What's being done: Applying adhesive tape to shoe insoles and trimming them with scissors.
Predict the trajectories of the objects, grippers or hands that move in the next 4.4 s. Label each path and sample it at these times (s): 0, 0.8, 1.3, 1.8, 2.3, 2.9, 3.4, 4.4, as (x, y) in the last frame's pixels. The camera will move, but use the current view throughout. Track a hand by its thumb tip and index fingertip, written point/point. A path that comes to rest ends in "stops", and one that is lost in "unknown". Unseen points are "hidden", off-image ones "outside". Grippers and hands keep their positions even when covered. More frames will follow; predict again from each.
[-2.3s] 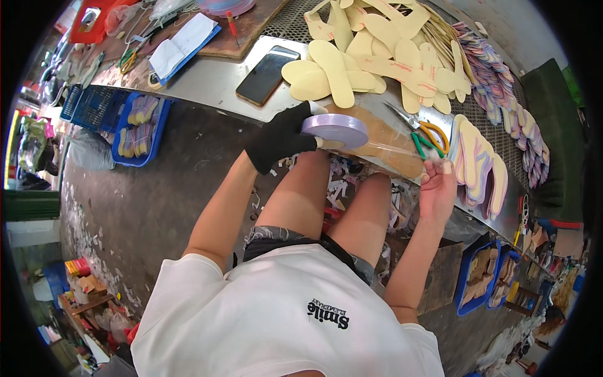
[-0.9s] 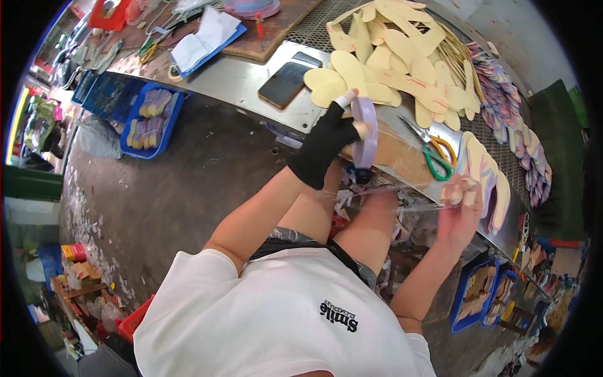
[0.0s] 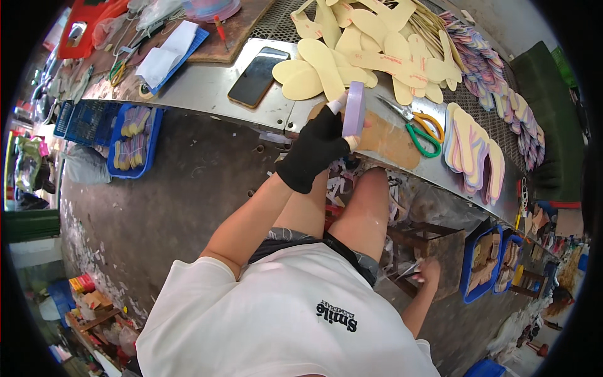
lavender tape roll: (354, 111) (352, 130) (343, 154) (334, 147) (331, 138) (220, 2) (220, 51) (220, 51)
long lavender tape strip: hidden hidden hidden hidden hidden (216, 70) (249, 141) (417, 205)
left hand: (355, 141)/(349, 93) (311, 128)/(346, 121) (295, 135)/(336, 132) (291, 136)/(326, 128) (272, 129)/(312, 128) (221, 30)/(219, 4) (242, 90)/(233, 102) (326, 110)/(352, 114)
right hand: (419, 263)/(419, 265) (448, 246)/(454, 243) (464, 225)/(472, 214) (377, 177)/(387, 161) (366, 166)/(378, 152) (229, 98)/(236, 100) (264, 210)/(270, 204) (466, 278)/(456, 277)

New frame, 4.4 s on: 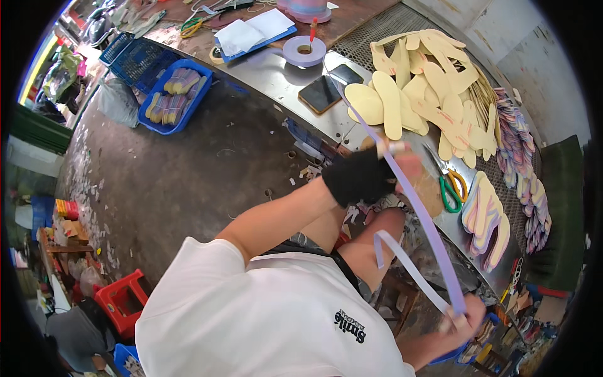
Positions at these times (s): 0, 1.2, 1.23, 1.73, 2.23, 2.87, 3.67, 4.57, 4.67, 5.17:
long lavender tape strip: (435, 240) (359, 183) (356, 186) (430, 249) (367, 263) (377, 232) (372, 229) (371, 225) (371, 212) (372, 205)
green and orange handled scissors: (447, 179) (447, 179) (447, 179) (447, 179) (447, 179) (447, 179) (392, 243) (434, 212) (442, 187) (455, 175)
pale yellow insole: (389, 104) (389, 104) (389, 104) (389, 104) (389, 104) (389, 104) (389, 104) (389, 104) (389, 104) (400, 98)
left hand: (385, 140)/(403, 151) (343, 188)/(345, 193) (334, 184)/(338, 189) (232, 198)/(231, 199) (308, 235)/(311, 224) (378, 170)/(382, 172) (372, 194)/(374, 198) (370, 182)/(374, 182) (364, 159)/(369, 154) (373, 142)/(370, 134)
right hand: (458, 314)/(449, 313) (370, 184)/(361, 181) (371, 185)/(361, 183) (534, 289)/(534, 285) (454, 226)/(445, 221) (401, 208)/(401, 201) (382, 253)/(391, 246) (427, 212)/(437, 210) (441, 191)/(452, 190) (408, 133)/(407, 138)

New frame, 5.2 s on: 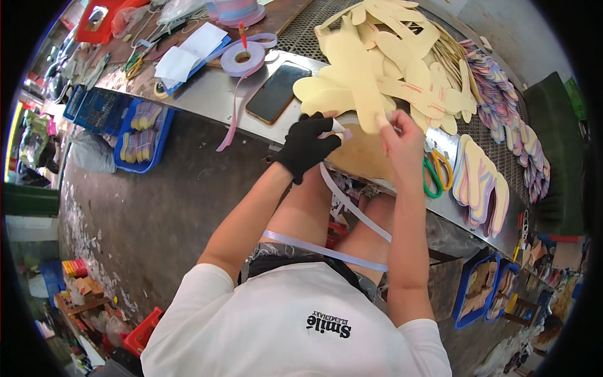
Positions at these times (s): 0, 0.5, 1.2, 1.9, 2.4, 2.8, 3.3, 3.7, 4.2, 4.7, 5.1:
long lavender tape strip: (352, 207) (383, 220) (388, 227) (374, 224) (388, 233) (405, 239) (399, 233) (400, 235) (409, 237) (350, 263) (355, 262)
pale yellow insole: (361, 83) (368, 123) (363, 126) (355, 134) (376, 134) (368, 139) (370, 154) (369, 158) (371, 160) (359, 137) (363, 139)
left hand: (339, 139)/(335, 130) (383, 157)/(387, 154) (371, 165)/(379, 159) (375, 223)/(395, 201) (319, 209)/(336, 182) (376, 148)/(374, 129) (378, 163)/(375, 144) (382, 172)/(379, 152) (387, 172)/(384, 147) (381, 126)/(384, 113) (387, 126)/(386, 109)
right hand: (375, 121)/(377, 126) (454, 351)/(484, 307) (407, 181)/(404, 180) (377, 184)/(376, 184) (389, 186)/(391, 182) (434, 191)/(435, 184) (416, 167)/(415, 159) (409, 165)/(412, 153) (402, 166)/(406, 163) (400, 169)/(404, 166) (388, 174)/(391, 169)

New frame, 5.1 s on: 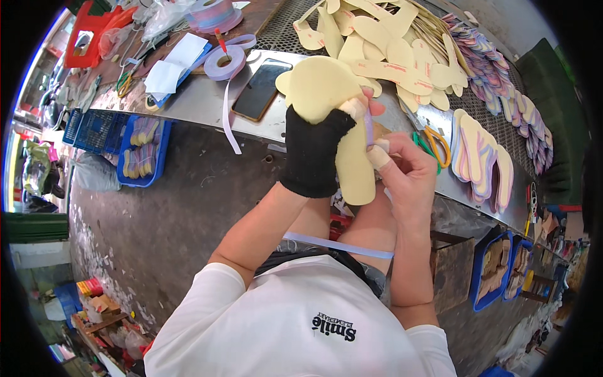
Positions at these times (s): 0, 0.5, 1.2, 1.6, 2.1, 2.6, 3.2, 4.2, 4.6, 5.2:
long lavender tape strip: (344, 247) (331, 243) (341, 245) (364, 206) (361, 223) (396, 215) (432, 217) (339, 246) (336, 244) (337, 241)
pale yellow insole: (343, 123) (292, 89) (314, 98) (331, 105) (354, 133) (345, 143) (355, 172) (348, 163) (352, 134) (311, 114)
left hand: (356, 102)/(355, 86) (308, 74)/(328, 77) (349, 103)/(347, 94) (345, 107)/(356, 105) (362, 143)/(361, 131) (310, 113)/(299, 85) (357, 193)/(357, 180) (368, 134)/(366, 128) (372, 110)/(375, 106) (324, 103)/(334, 105)
right hand: (371, 153)/(373, 148) (365, 138)/(365, 130) (358, 172)/(359, 169) (352, 158)/(357, 157) (372, 124)/(372, 135) (374, 179)/(376, 168) (442, 163)/(444, 154) (368, 163)/(373, 158) (365, 143)/(367, 141) (365, 147)/(363, 142)

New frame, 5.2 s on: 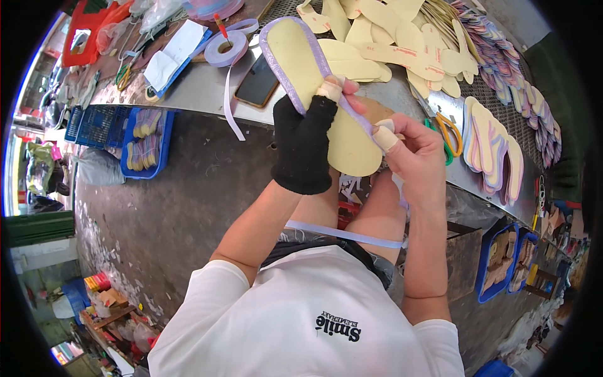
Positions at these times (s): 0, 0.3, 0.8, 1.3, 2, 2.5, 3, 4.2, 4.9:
long lavender tape strip: (349, 236) (377, 184) (353, 235) (340, 232) (355, 237) stops
green and orange handled scissors: (438, 129) (438, 129) (436, 148) (385, 218) (429, 147) (424, 116) stops
pale yellow insole: (320, 97) (327, 133) (341, 158) (336, 152) (349, 134) (369, 135) (384, 182) (376, 185) (364, 192)
left hand: (335, 86)/(346, 87) (337, 133)/(336, 132) (340, 132)/(356, 144) (332, 118)/(340, 127) (361, 123)/(362, 124) (381, 130)/(377, 133) (401, 180)/(397, 172) (376, 138)/(372, 144) (379, 168)/(392, 176)
right hand: (379, 133)/(377, 128) (372, 148)/(369, 144) (439, 166)/(445, 155) (371, 239)/(383, 217) (427, 155)/(442, 155) (388, 163)/(395, 172) (405, 130)/(406, 141) (396, 159)/(398, 165) (409, 142)/(408, 145)

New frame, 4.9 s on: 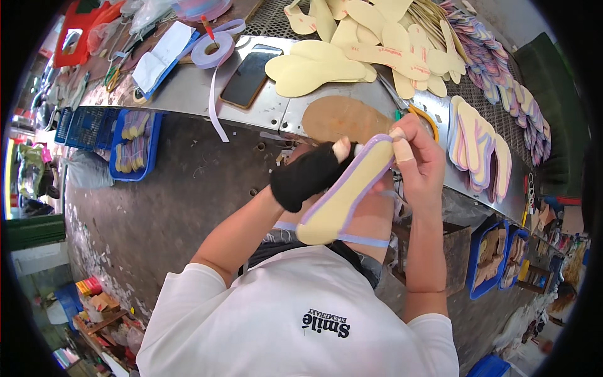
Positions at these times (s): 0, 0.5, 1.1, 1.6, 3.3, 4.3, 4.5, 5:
long lavender tape strip: (349, 238) (349, 238) (349, 238) (374, 242) (324, 160) (330, 243) (362, 167) (387, 195)
pale yellow insole: (347, 190) (344, 195) (342, 149) (377, 172) (472, 138) stops
pale yellow insole: (391, 59) (391, 59) (391, 59) (391, 59) (386, 33) (363, 102) (349, 94) (350, 105)
left hand: (361, 166)/(376, 174) (353, 151)/(362, 158) (343, 104)/(351, 121) (357, 153)/(365, 166) (328, 93)/(322, 72) (359, 132)/(365, 125) (339, 111)/(349, 110) (336, 116)/(344, 120)
right hand: (391, 141)/(390, 143) (391, 136)/(388, 147) (359, 164)/(362, 173) (412, 163)/(421, 143) (396, 46)/(396, 43) (375, 129)/(382, 121) (403, 142)/(412, 133) (422, 150)/(423, 142)

